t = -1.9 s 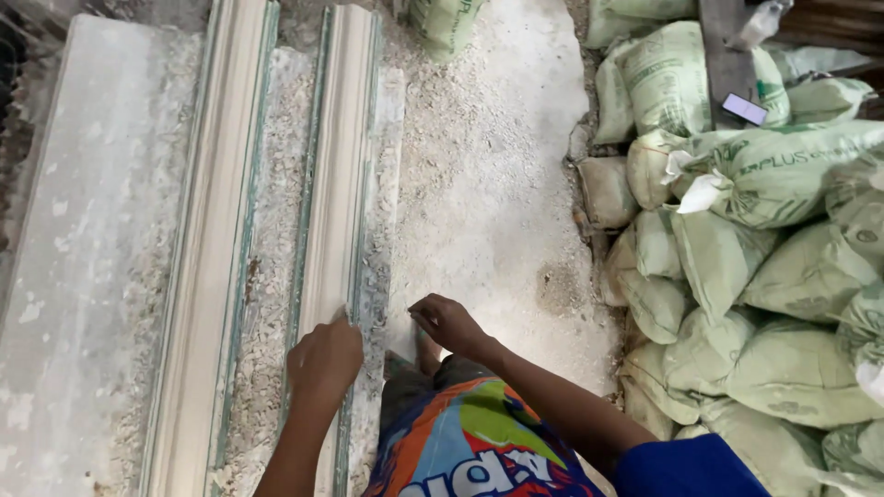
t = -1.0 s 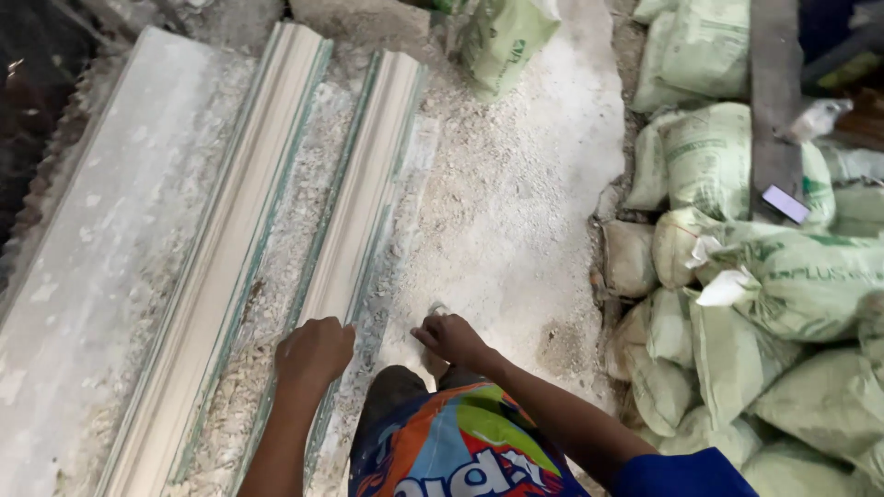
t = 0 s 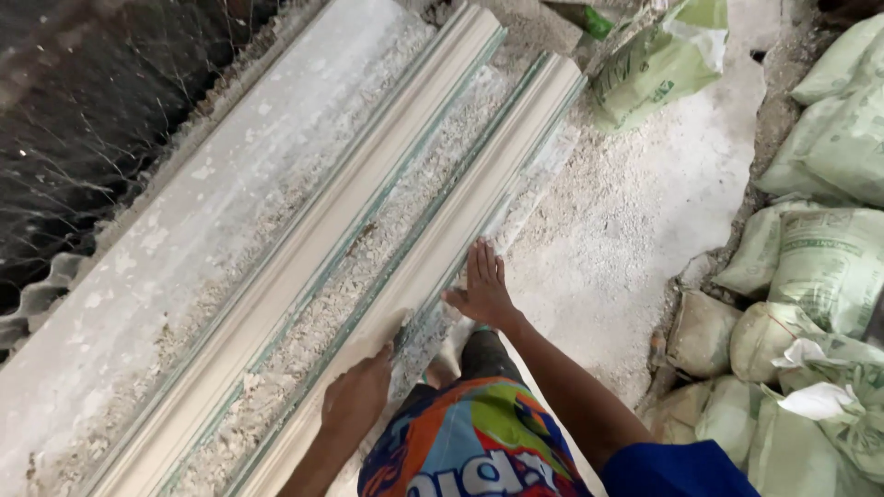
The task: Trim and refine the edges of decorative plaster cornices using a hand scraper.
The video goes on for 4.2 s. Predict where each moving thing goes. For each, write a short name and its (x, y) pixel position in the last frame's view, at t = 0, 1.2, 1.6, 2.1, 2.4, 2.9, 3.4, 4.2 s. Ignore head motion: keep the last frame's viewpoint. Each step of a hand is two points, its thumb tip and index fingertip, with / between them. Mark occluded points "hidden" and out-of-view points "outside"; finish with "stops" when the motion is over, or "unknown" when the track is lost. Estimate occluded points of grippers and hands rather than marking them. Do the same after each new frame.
metal hand scraper with dark handle: (396, 338) (407, 321) (414, 313) (408, 324) (425, 300) (426, 296) (420, 301) (424, 293)
left hand: (386, 371)/(384, 351) (396, 344)/(397, 332) (403, 336)/(402, 324) (396, 349)/(392, 333) (416, 319)/(414, 308) (419, 315)/(416, 306) (410, 324)/(406, 310) (417, 310)/(415, 304)

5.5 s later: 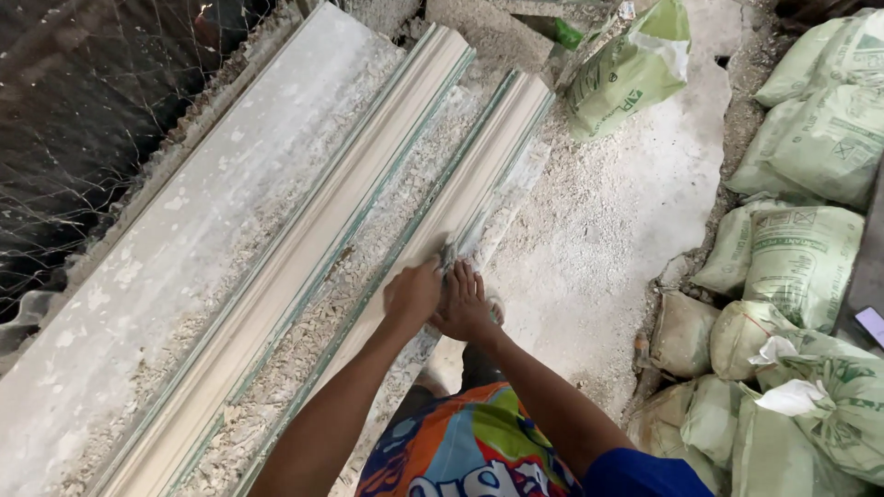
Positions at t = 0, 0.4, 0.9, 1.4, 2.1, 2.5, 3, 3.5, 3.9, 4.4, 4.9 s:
metal hand scraper with dark handle: (445, 257) (426, 272) outside outside (582, 458) (576, 383) (571, 340) (563, 338) (567, 356) (575, 318) (552, 334)
left hand: (439, 270)/(440, 272) (427, 272)/(440, 304) outside outside (619, 463)/(592, 467) (616, 389)/(588, 393) (609, 342)/(580, 350) (605, 340)/(578, 349) (604, 359)/(576, 368) (613, 328)/(584, 331) (590, 340)/(562, 347)
right hand: (426, 317)/(451, 270) (440, 329)/(445, 293) (419, 396)/(419, 401) outside (555, 423)/(552, 430) (557, 352)/(556, 351) (553, 299)/(561, 283) (539, 297)/(544, 309) (552, 283)/(539, 287) (551, 275)/(574, 269) (540, 279)/(532, 287)

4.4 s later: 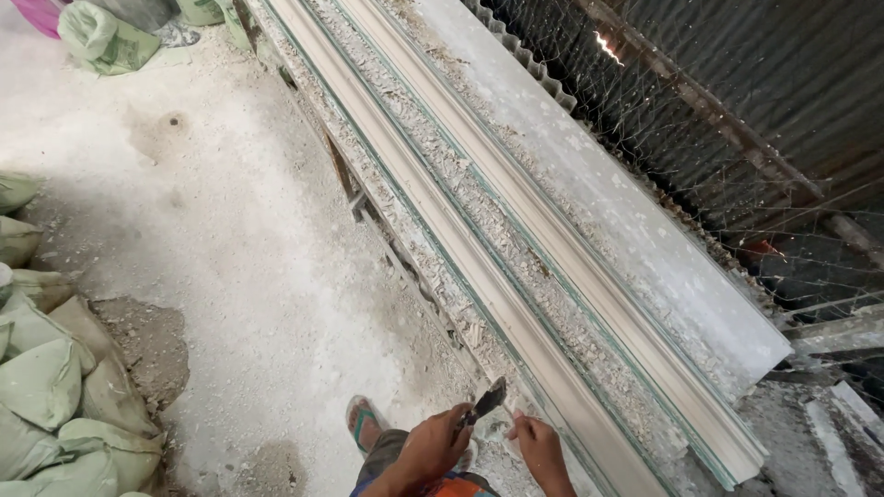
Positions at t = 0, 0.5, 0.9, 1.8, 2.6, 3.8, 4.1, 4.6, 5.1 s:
metal hand scraper with dark handle: (485, 405) (480, 379) (472, 309) (486, 284) (493, 311) (499, 321) (494, 314) (514, 347) (492, 296)
left hand: (465, 432)/(469, 409) (464, 406)/(465, 384) (453, 329)/(457, 313) (467, 273)/(480, 276) (472, 296)/(485, 307) (478, 305)/(496, 315) (472, 296)/(484, 309) (494, 336)/(505, 343) (473, 291)/(489, 283)
right hand: (517, 417)/(512, 445) (514, 409)/(507, 401) (499, 350)/(496, 343) (513, 381)/(546, 414) (510, 376)/(551, 423) (512, 370)/(551, 422) (509, 374)/(550, 423) (508, 383)/(552, 424) (523, 368)/(543, 364)

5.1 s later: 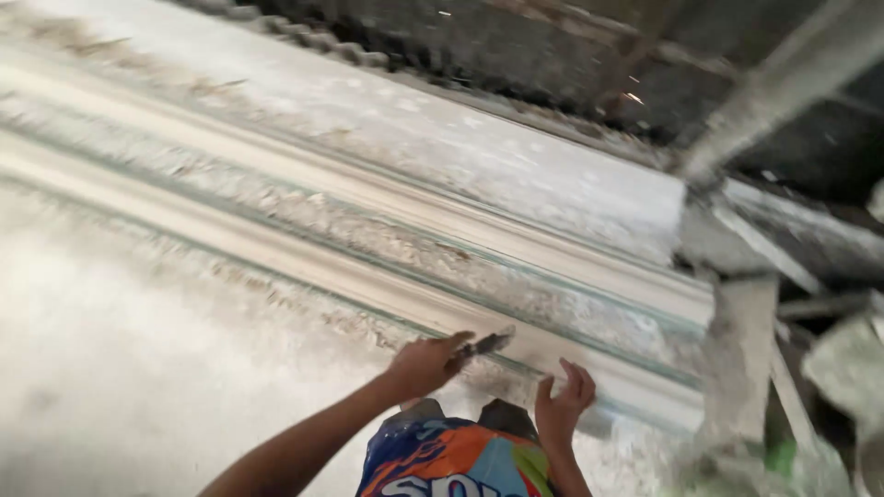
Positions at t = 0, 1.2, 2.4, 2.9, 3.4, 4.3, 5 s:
metal hand scraper with dark handle: (483, 345) (510, 429) (500, 416) (503, 413) (502, 408) (521, 404) (520, 415)
left hand: (464, 356)/(471, 332) (517, 468)/(499, 442) (494, 452)/(483, 430) (476, 428)/(476, 416) (479, 414)/(492, 399) (493, 404)/(507, 402) (502, 415)/(503, 410)
right hand: (546, 377)/(560, 361) (564, 374)/(564, 360) (585, 400)/(583, 397) (593, 450)/(631, 448) (580, 438)/(625, 448) (580, 441)/(619, 447) (569, 448)/(606, 450)

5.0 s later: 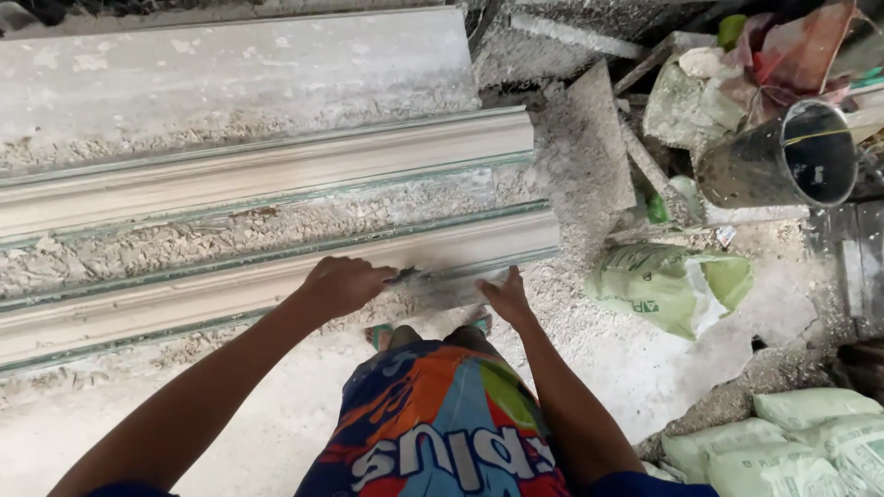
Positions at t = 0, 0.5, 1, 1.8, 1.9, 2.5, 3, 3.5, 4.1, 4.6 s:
metal hand scraper with dark handle: (402, 276) (416, 274) (443, 264) (448, 269) (455, 269) (439, 273) (449, 265) (446, 272) (465, 271) (478, 272)
left hand: (383, 285)/(386, 281) (390, 289)/(407, 274) (430, 265)/(426, 267) (430, 274)/(436, 271) (441, 270)/(444, 269) (415, 286)/(427, 275) (438, 265)/(438, 264) (425, 281)/(433, 275) (443, 278)/(443, 280) (457, 280)/(458, 278)
right hand: (474, 282)/(508, 267) (477, 283)/(510, 270) (477, 284)/(510, 272) (472, 283)/(502, 269) (482, 289)/(494, 273) (505, 273)/(514, 269) (508, 279)/(513, 271) (505, 273)/(509, 278) (516, 276)/(524, 271) (541, 271)/(566, 263)

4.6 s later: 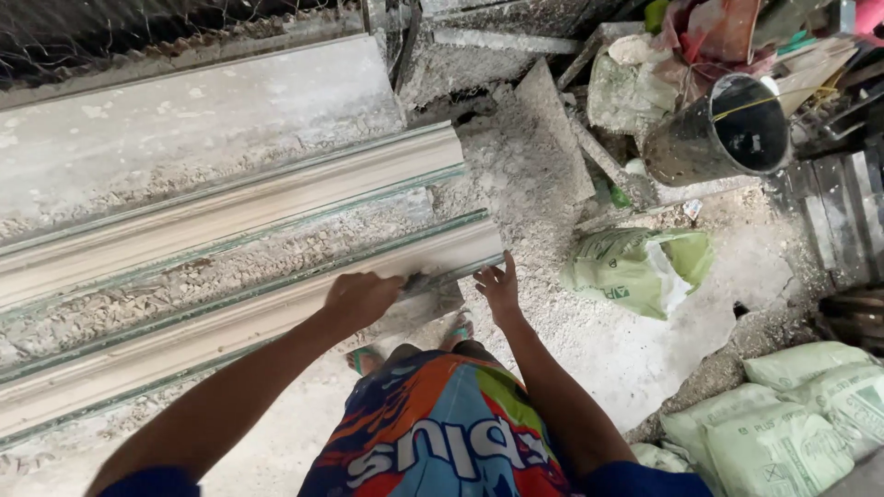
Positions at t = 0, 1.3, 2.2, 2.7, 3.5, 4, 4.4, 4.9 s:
metal hand scraper with dark handle: (414, 282) (458, 265) (399, 287) (362, 322) (295, 387) outside outside outside
left hand: (395, 294)/(398, 292) (441, 277)/(437, 279) (364, 306)/(390, 287) (439, 283)/(443, 281) (300, 424)/(288, 407) outside outside outside
right hand: (484, 267)/(509, 254) (480, 272)/(489, 260) (488, 263)/(484, 261) (500, 261)/(479, 262) (388, 392)/(399, 391) outside outside outside

